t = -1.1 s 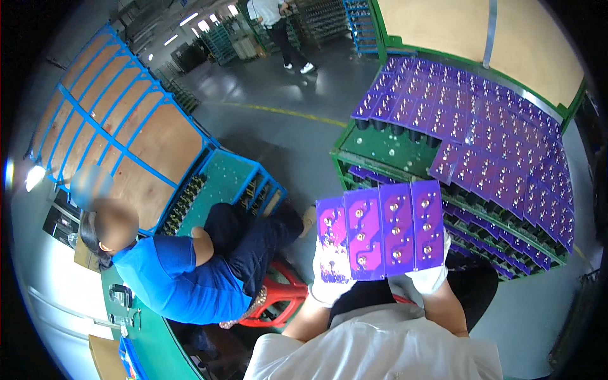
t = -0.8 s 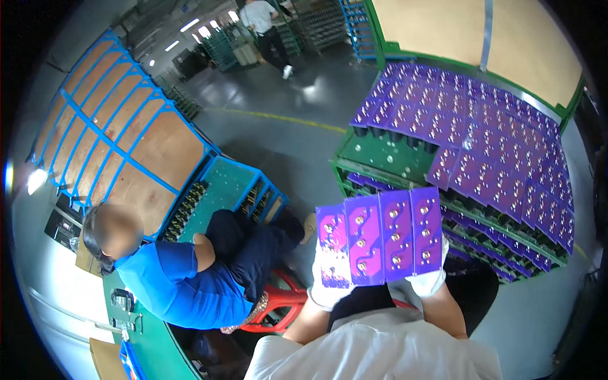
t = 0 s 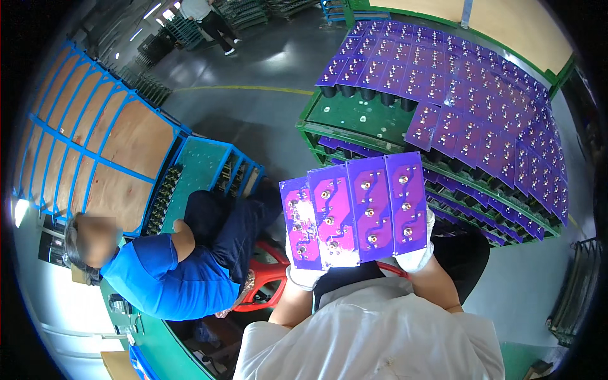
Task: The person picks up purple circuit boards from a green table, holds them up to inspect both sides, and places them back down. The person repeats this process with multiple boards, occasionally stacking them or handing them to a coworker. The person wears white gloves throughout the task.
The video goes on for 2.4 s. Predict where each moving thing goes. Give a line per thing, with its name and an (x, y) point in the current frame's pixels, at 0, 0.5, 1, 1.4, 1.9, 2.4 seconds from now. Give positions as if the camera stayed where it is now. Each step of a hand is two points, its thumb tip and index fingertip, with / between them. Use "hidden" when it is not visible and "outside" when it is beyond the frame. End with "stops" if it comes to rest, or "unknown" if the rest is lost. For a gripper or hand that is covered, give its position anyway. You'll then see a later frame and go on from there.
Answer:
bunch of purple circuit boards: (353, 211) (349, 211) (345, 214) (341, 216) (344, 223) (329, 212)
left hand: (324, 236)/(311, 211) (326, 236)/(317, 215) (315, 238)/(306, 215) (315, 243)/(305, 220) (322, 240)/(319, 222) (306, 233)/(303, 216)
right hand: (422, 206)/(398, 192) (419, 212)/(391, 198) (407, 215)/(381, 207) (399, 218)/(376, 215) (401, 218)/(379, 213) (376, 192)/(355, 191)

